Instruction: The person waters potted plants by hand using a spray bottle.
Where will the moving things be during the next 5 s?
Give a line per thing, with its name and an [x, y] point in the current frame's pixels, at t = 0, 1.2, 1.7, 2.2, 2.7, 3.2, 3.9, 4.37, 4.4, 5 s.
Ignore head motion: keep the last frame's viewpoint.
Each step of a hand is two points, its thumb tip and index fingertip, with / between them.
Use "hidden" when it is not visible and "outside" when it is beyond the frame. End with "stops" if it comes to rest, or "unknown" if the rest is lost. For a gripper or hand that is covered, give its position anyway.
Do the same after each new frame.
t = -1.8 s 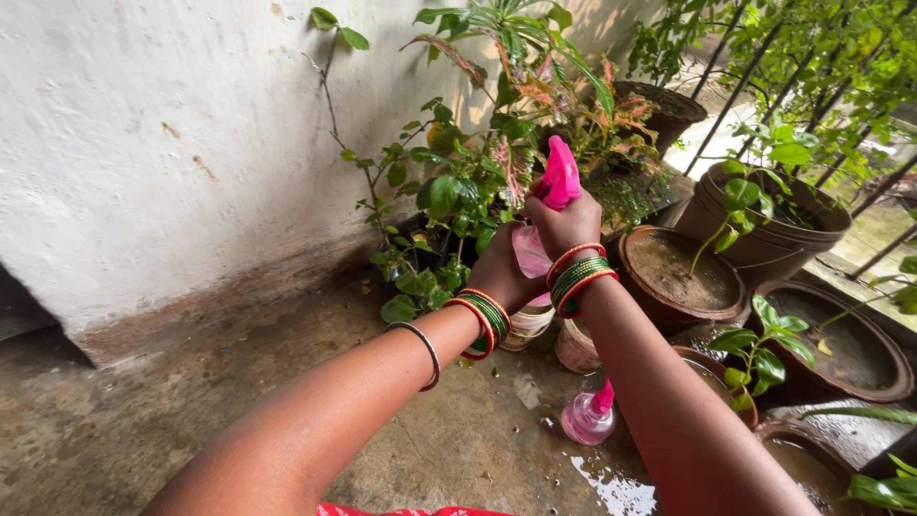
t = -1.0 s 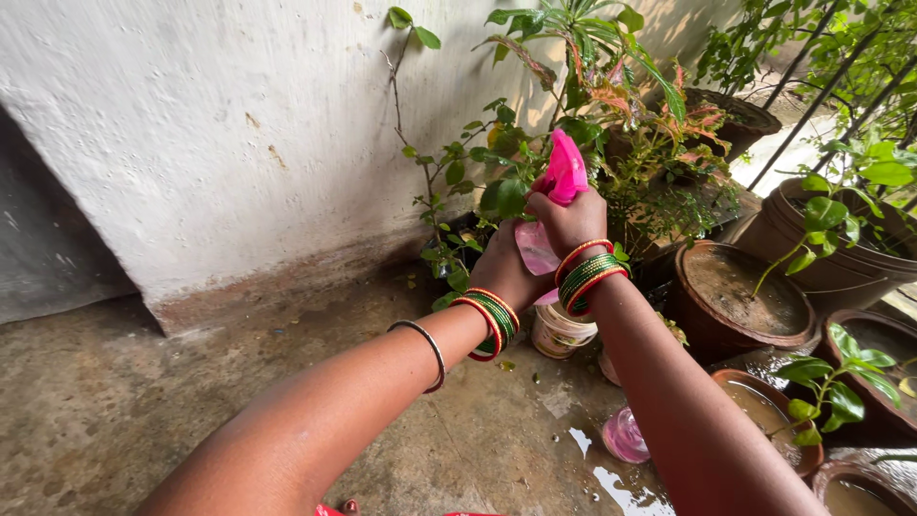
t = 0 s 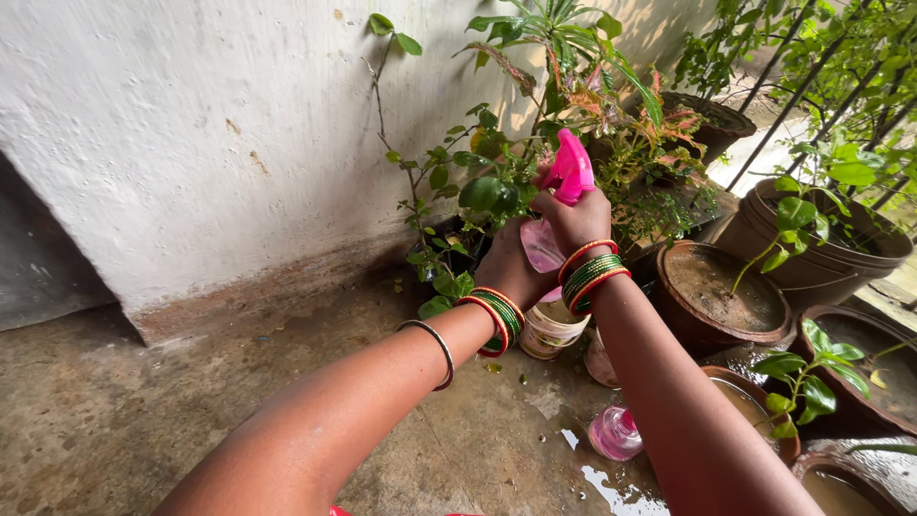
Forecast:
pink trigger spray bottle: [552, 224] [643, 247] [647, 252] [646, 252] [649, 255] [657, 257] [657, 259] [655, 258] [653, 257] [645, 256]
left hand: [577, 273]/[528, 220] [660, 297]/[615, 235] [663, 299]/[621, 241] [660, 300]/[618, 237] [663, 301]/[621, 239] [670, 305]/[632, 244] [675, 307]/[636, 246] [670, 306]/[631, 247] [670, 306]/[632, 247] [660, 303]/[619, 243]
right hand: [539, 197]/[541, 175] [637, 217]/[635, 209] [643, 222]/[647, 205] [642, 223]/[653, 198] [643, 224]/[657, 200] [655, 226]/[665, 208] [651, 228]/[653, 222] [646, 227]/[647, 220] [646, 227]/[647, 220] [642, 226]/[646, 204]

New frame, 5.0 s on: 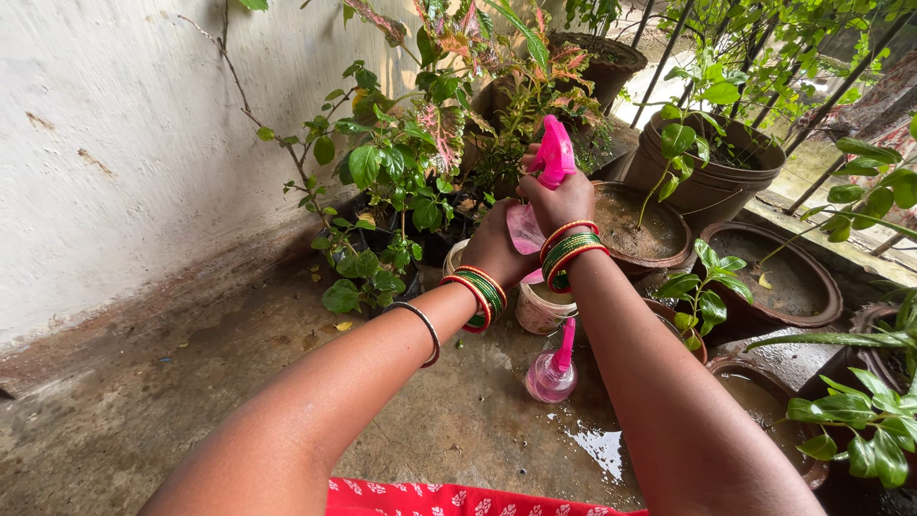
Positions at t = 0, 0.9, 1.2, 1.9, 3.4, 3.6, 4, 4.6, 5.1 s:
pink trigger spray bottle: [536, 208] [511, 210] stops
left hand: [557, 252]/[511, 198] [537, 254]/[492, 201] stops
right hand: [526, 178]/[528, 154] [501, 184]/[503, 162] [498, 181]/[498, 172] [499, 181]/[499, 168] [504, 181]/[505, 175] [506, 180]/[505, 161] [506, 181]/[504, 162] [502, 180]/[504, 175] [501, 178]/[504, 172]

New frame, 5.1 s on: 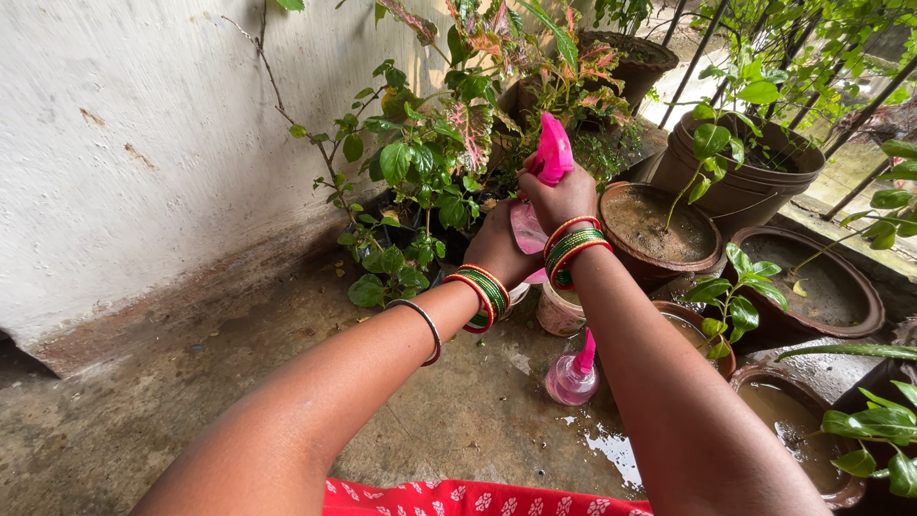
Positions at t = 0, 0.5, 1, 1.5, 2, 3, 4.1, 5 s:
pink trigger spray bottle: [539, 206] [534, 207] [514, 187] [469, 188] [447, 191] [516, 193] [581, 216] [585, 226]
left hand: [562, 250]/[520, 198] [558, 249]/[517, 199] [539, 236]/[492, 178] [497, 236]/[442, 175] [477, 235]/[422, 174] [544, 240]/[495, 183] [598, 260]/[554, 202] [598, 271]/[559, 228]
right hand: [524, 176]/[527, 170] [521, 176]/[521, 168] [501, 159]/[501, 135] [453, 161]/[451, 151] [430, 162]/[427, 153] [503, 159]/[501, 139] [571, 198]/[577, 175] [580, 202]/[589, 187]

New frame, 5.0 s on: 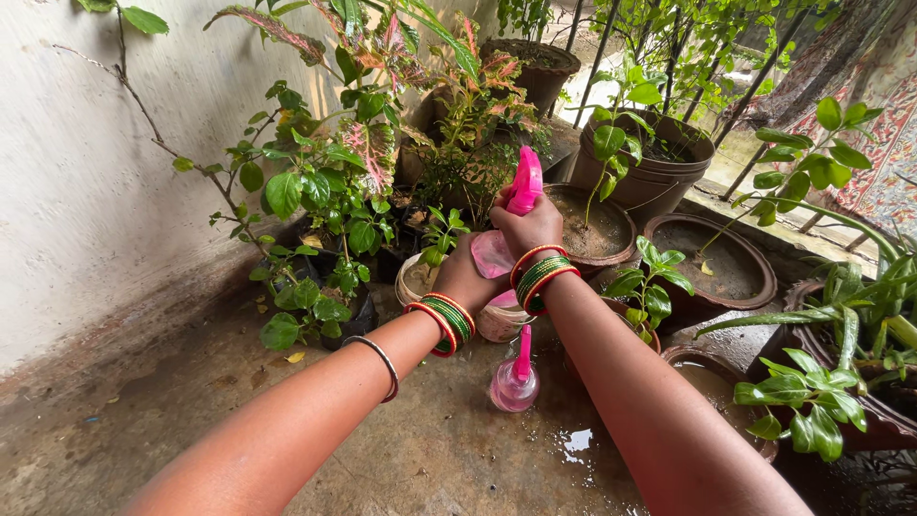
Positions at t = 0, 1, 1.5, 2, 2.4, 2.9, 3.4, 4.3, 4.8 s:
pink trigger spray bottle: [504, 235] [515, 294] [484, 240] [456, 231] stops
left hand: [522, 278]/[481, 240] [534, 335]/[524, 311] [506, 283]/[475, 250] [480, 275]/[435, 241] stops
right hand: [495, 213]/[502, 196] [504, 275]/[518, 264] [475, 218]/[487, 199] [440, 212]/[446, 196] [430, 207]/[436, 187] [434, 208]/[439, 194] [435, 206]/[442, 192] [438, 209]/[453, 179] [437, 210]/[447, 191]

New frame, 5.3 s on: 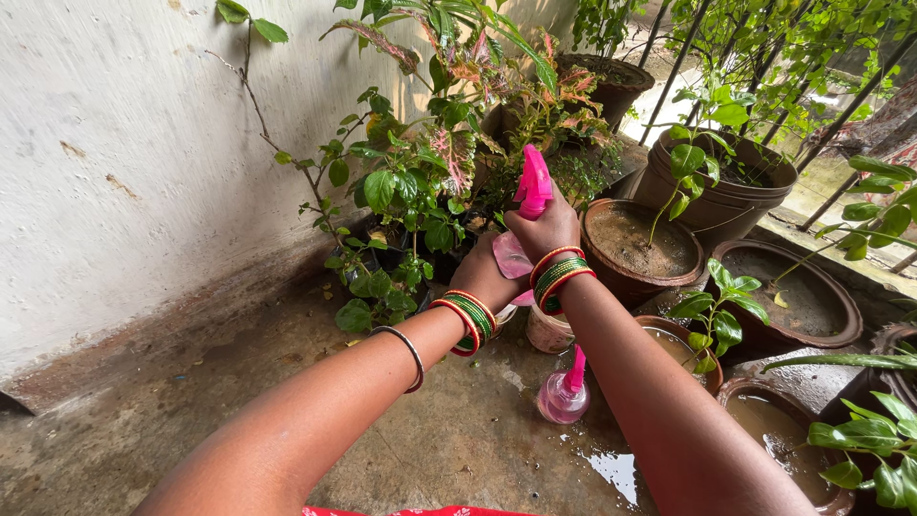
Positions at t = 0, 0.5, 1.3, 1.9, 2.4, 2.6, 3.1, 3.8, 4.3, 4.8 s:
pink trigger spray bottle: [521, 234] [547, 224] [615, 250] [692, 239] [722, 248] [726, 263] [729, 280] [676, 263] [664, 278] [709, 346]
left hand: [546, 278]/[503, 242] [569, 266]/[549, 241] [631, 301]/[607, 260] [710, 292]/[655, 248] [729, 299]/[679, 246] [742, 311]/[703, 254] [741, 328]/[679, 275] [690, 312]/[640, 260] [669, 316]/[629, 271] [724, 374]/[707, 357]
right hand: [513, 216]/[528, 190] [534, 203]/[542, 180] [605, 224]/[621, 215] [690, 208]/[696, 199] [724, 218]/[737, 212] [728, 228]/[736, 220] [730, 246]/[735, 239] [678, 240]/[694, 233] [674, 251]/[685, 248] [712, 323]/[715, 332]

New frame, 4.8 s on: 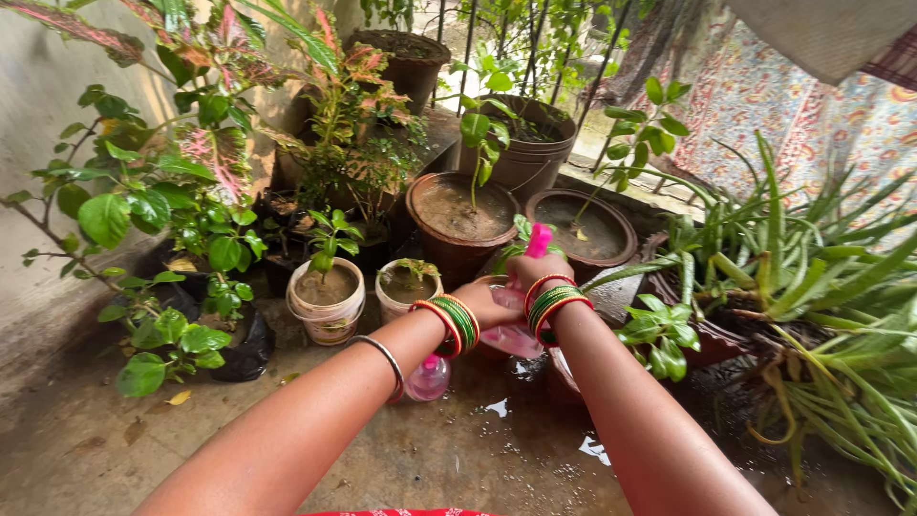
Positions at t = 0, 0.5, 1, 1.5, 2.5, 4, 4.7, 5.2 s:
pink trigger spray bottle: [516, 294] [535, 297] [538, 262] [608, 243] [653, 351] [733, 291] stops
left hand: [526, 316]/[518, 304] [551, 319]/[544, 318] [552, 300]/[503, 263] [619, 281]/[577, 235] [678, 375]/[621, 320] [741, 334]/[692, 284] [733, 334]/[683, 283] [735, 335]/[680, 282]
right hand: [515, 273]/[520, 280] [526, 276]/[530, 282] [535, 235]/[556, 228] [615, 214]/[626, 203] [645, 315]/[657, 326] [754, 256]/[770, 260] [750, 252]/[759, 252] [749, 253]/[759, 250]

